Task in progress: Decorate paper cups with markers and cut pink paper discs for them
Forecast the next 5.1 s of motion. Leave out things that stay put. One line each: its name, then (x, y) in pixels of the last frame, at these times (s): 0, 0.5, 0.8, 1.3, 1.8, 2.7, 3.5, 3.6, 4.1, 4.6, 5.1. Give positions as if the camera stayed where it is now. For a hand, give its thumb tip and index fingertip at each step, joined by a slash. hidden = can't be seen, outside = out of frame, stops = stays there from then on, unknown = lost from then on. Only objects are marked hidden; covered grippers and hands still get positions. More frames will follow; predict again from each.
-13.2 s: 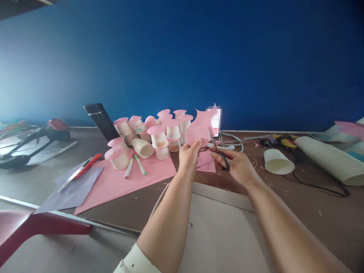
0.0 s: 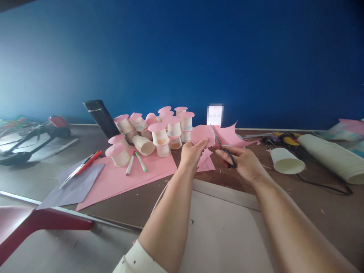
right hand: (216, 151)/(219, 160) (216, 152)/(214, 153) (216, 151)/(215, 154) (213, 153)/(211, 154) (213, 152)/(212, 154) (214, 151)/(214, 155) (211, 152)/(212, 160) (212, 152)/(213, 159) (213, 152)/(212, 154) (214, 152)/(212, 153) (213, 151)/(210, 149)

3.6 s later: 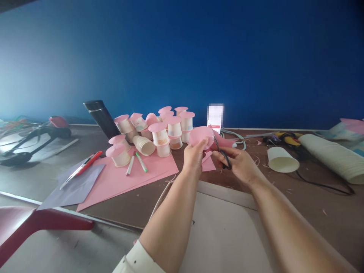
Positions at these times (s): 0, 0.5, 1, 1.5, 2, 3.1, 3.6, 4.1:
right hand: (213, 152)/(214, 160) (214, 152)/(213, 154) (215, 153)/(213, 154) (214, 152)/(211, 149) (215, 149)/(211, 150) (215, 151)/(214, 155) (213, 152)/(210, 150) (213, 151)/(211, 147)

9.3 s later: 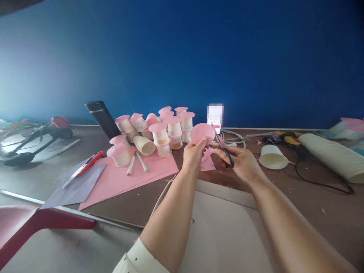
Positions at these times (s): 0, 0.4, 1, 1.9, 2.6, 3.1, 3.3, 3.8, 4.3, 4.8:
black-handled scissors: (222, 147) (226, 146) (226, 145) (237, 142) (229, 144) (228, 145) (228, 145) (229, 146) (230, 144) (227, 146)
pink paper cutout: (202, 134) (202, 134) (201, 135) (218, 146) (214, 152) (213, 152) (213, 153) (210, 149) (207, 147) (208, 143)
left hand: (208, 136)/(206, 144) (207, 135)/(205, 141) (207, 138)/(203, 140) (226, 151)/(223, 152) (215, 141)/(212, 143) (214, 141)/(211, 144) (213, 140)/(210, 143) (208, 138)/(205, 140) (201, 138)/(197, 142) (202, 138)/(202, 138)
right hand: (215, 149)/(212, 147) (217, 146)/(216, 145) (217, 146)/(216, 143) (224, 146)/(228, 140) (217, 150)/(220, 143) (217, 150)/(220, 144) (217, 150)/(219, 144) (219, 149)/(220, 144) (218, 148)/(220, 143) (216, 150)/(218, 143)

